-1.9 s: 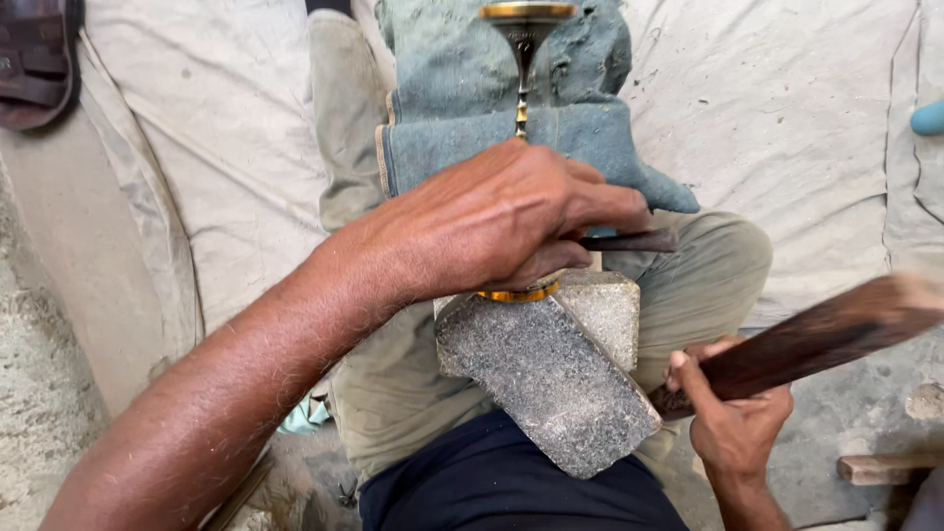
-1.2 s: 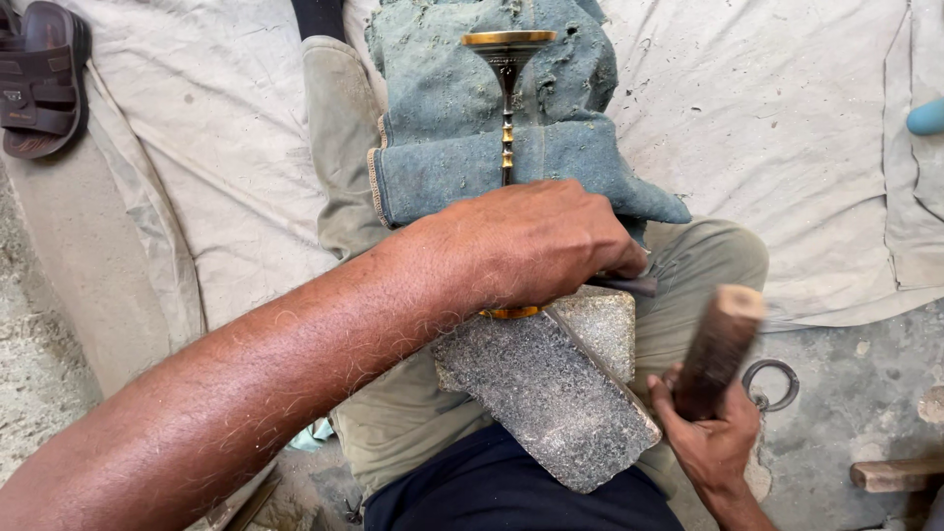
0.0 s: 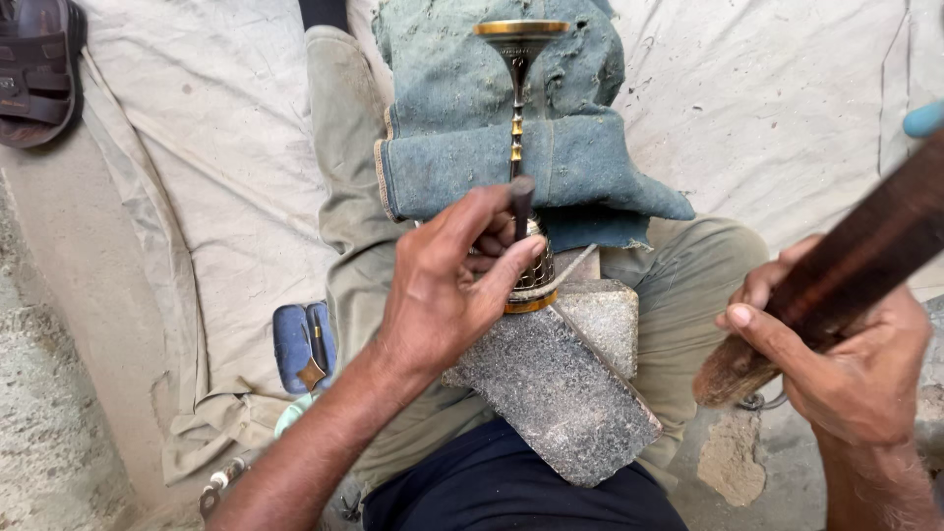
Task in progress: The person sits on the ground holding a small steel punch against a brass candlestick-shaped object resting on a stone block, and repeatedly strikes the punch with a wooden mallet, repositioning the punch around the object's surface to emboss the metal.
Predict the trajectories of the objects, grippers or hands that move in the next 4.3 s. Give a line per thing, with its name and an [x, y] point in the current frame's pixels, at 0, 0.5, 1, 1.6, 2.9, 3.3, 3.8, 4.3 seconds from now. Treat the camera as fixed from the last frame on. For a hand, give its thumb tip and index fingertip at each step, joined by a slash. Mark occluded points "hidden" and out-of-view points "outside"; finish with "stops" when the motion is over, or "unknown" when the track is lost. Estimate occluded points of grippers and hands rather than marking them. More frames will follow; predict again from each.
dark wooden mallet stick: [841, 273] [710, 154] [671, 177] [813, 203] [524, 157] [662, 111] [788, 137] [781, 254]
small steel punch: [521, 215] [497, 219] [536, 215] [589, 228] [469, 233] [515, 201] [564, 201] [599, 226]
left hand: [540, 251]/[524, 188] [527, 244]/[497, 207] [547, 251]/[531, 196] [576, 261]/[594, 206] [507, 240]/[478, 235] [538, 230]/[507, 188] [563, 237]/[567, 180] [575, 261]/[605, 213]
right hand: [751, 311]/[780, 277] [773, 182]/[781, 128] [752, 219]/[738, 181] [735, 276]/[749, 257] [702, 185]/[682, 113] [760, 176]/[747, 123] [749, 234]/[753, 198] [698, 311]/[713, 274]

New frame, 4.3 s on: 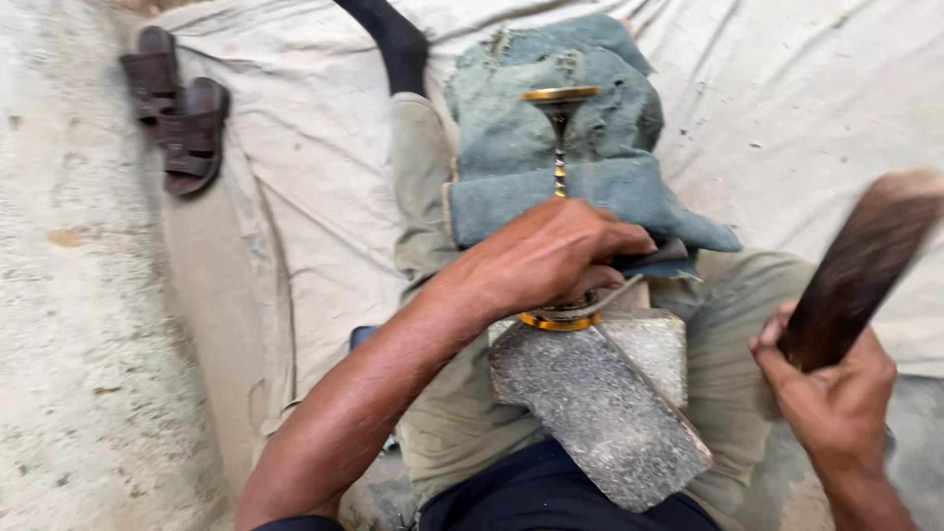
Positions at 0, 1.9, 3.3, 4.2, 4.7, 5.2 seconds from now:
dark wooden mallet stick: [844, 288] hidden [752, 395] [818, 298] [796, 398] [831, 385]
small steel punch: [642, 257] [532, 240] [632, 299] [616, 256] [643, 310] [644, 249]
left hand: [619, 288]/[647, 245] [541, 269]/[542, 239] [606, 304]/[660, 286] [601, 294]/[623, 242] [620, 298]/[661, 300] [628, 282]/[666, 236]

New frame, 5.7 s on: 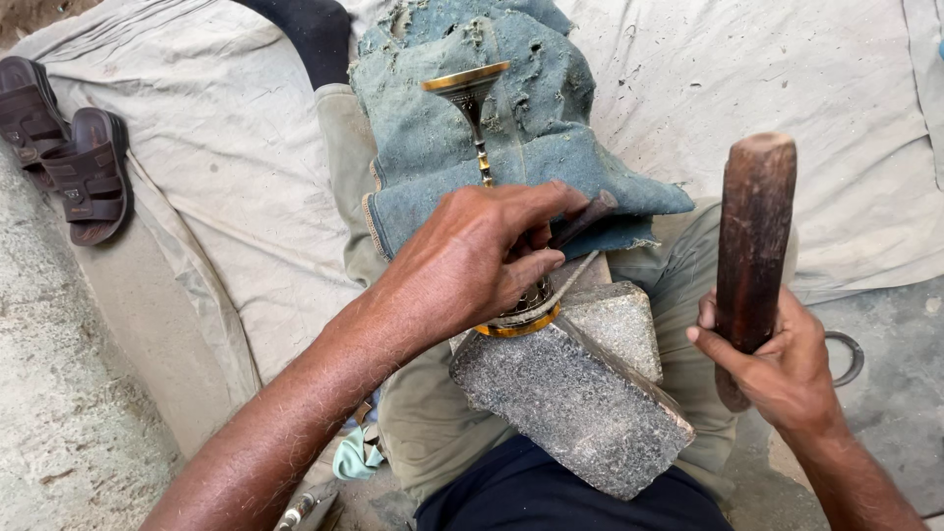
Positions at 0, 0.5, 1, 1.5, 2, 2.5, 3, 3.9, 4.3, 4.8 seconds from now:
dark wooden mallet stick: [752, 265] [743, 313] [709, 254] [721, 246] [712, 237] [760, 202] [793, 163] [727, 197] [816, 187] [752, 241]
small steel punch: [575, 226] [592, 243] [582, 226] [575, 219] [581, 223] [564, 219] [556, 217] [564, 214] [565, 215] hidden
left hand: [560, 265]/[577, 207] [573, 265]/[619, 218] [563, 259]/[592, 210] [559, 255]/[575, 204] [564, 256]/[586, 203] [555, 256]/[564, 205] [549, 257]/[550, 196] [561, 250]/[563, 193] [562, 248]/[564, 192] unknown
right hand: [696, 337]/[715, 307] [669, 357]/[694, 334] [698, 314]/[724, 239] [705, 306]/[717, 251] [705, 307]/[713, 253] [724, 281]/[736, 225] [735, 259]/[746, 186] [729, 238]/[736, 189] [739, 202]/[765, 139] [704, 277]/[726, 250]

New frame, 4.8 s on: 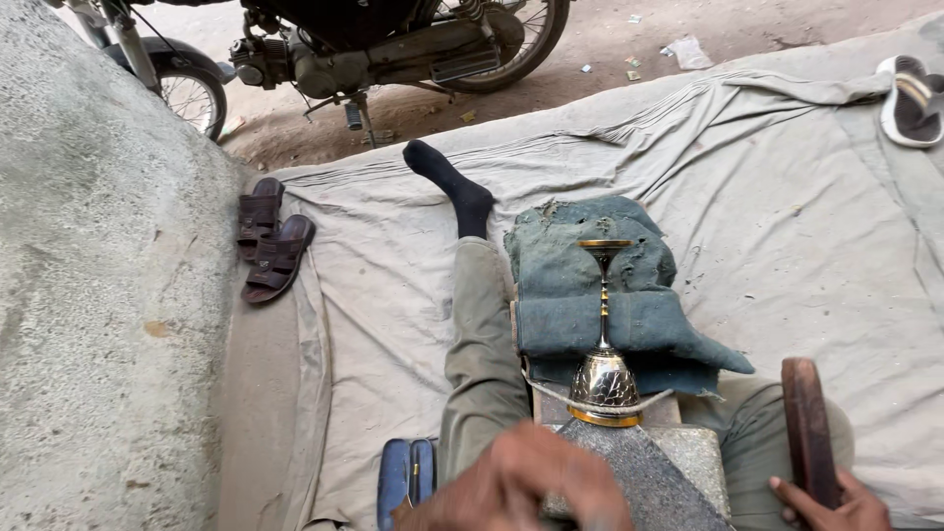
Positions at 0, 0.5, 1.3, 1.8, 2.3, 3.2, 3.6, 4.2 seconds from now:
dark wooden mallet stick: [810, 440] [803, 445] [820, 476] [874, 377] [748, 345] [824, 415] outside outside
small steel punch: hidden hidden [593, 359] [642, 357] [653, 363] [668, 388] [565, 392] [580, 396]
right hand: [763, 466]/[784, 445] [755, 443]/[773, 445] [801, 499]/[811, 461] [824, 466]/[832, 437] [809, 418]/[795, 379] [892, 487]/[882, 454] [797, 521]/[804, 485] [653, 385]/[673, 368]

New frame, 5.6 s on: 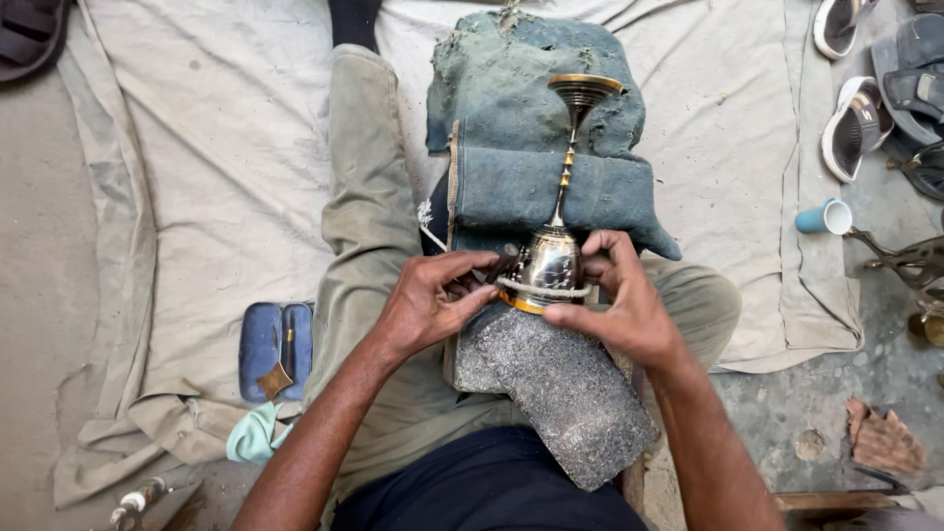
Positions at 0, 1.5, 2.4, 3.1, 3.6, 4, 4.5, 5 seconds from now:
dark wooden mallet stick: [634, 465] [634, 465] [634, 465] [719, 354] [729, 284] [702, 345] [677, 320] [702, 233]
small steel punch: [499, 264] [510, 301] [534, 295] [599, 221] [616, 233] [627, 279] [622, 270] [604, 222]
left hand: [495, 291]/[496, 253] [518, 324]/[537, 297] [520, 310]/[535, 284] [580, 254]/[607, 204] [593, 256]/[627, 215] [614, 263]/[630, 274] [599, 257]/[625, 260] [578, 253]/[607, 206]
right hand: [544, 313]/[576, 249] [542, 267]/[526, 255] [627, 322]/[629, 286] [647, 411]/[685, 347] [656, 349]/[663, 317] [628, 376]/[645, 350] [649, 360]/[670, 331] [702, 292]/[706, 266]

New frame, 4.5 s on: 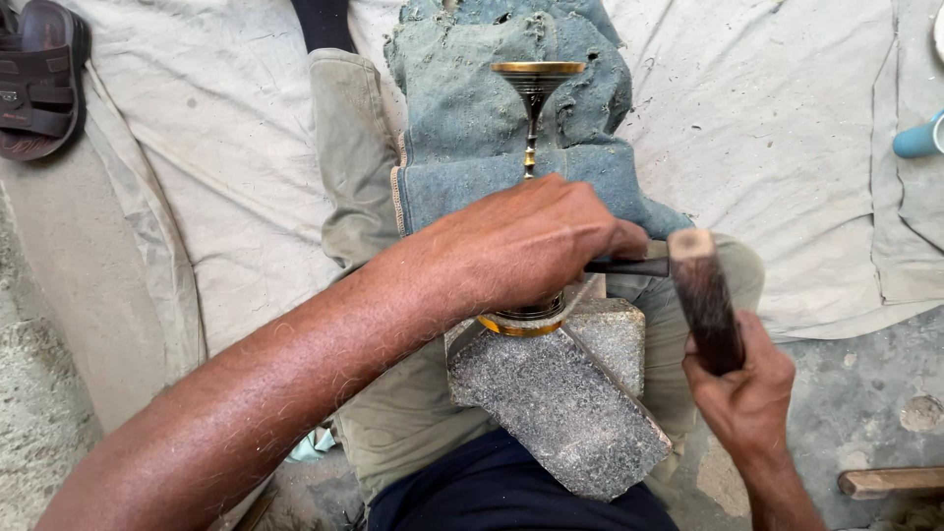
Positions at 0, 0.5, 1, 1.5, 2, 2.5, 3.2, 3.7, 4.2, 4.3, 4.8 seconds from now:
dark wooden mallet stick: [706, 307] [712, 224] [653, 168] hidden [834, 226] [781, 264] [695, 359] [799, 294] [694, 235] hidden hidden
small steel punch: [619, 267] [586, 219] [535, 214] [503, 230] [577, 212] [612, 236] [616, 296] [607, 250] [552, 227] [541, 230] [504, 242]
left hand: [590, 256]/[624, 253] [561, 257]/[586, 200] [541, 252]/[527, 197] [532, 249]/[498, 217] [568, 255]/[579, 193] [567, 250]/[613, 215] [591, 271]/[644, 281] [571, 281]/[615, 235] [548, 272]/[548, 210] [544, 271]/[536, 213] [528, 270]/[497, 226]
right hand: [686, 345]/[709, 311] [736, 271]/[740, 239] [741, 182]/[732, 127] [781, 188]/[754, 100] [722, 260]/[742, 217] [700, 322]/[712, 298] [667, 375]/[692, 366] [701, 329]/[725, 307] [706, 234]/[711, 142] [702, 217]/[697, 129] [694, 209]/[676, 125]

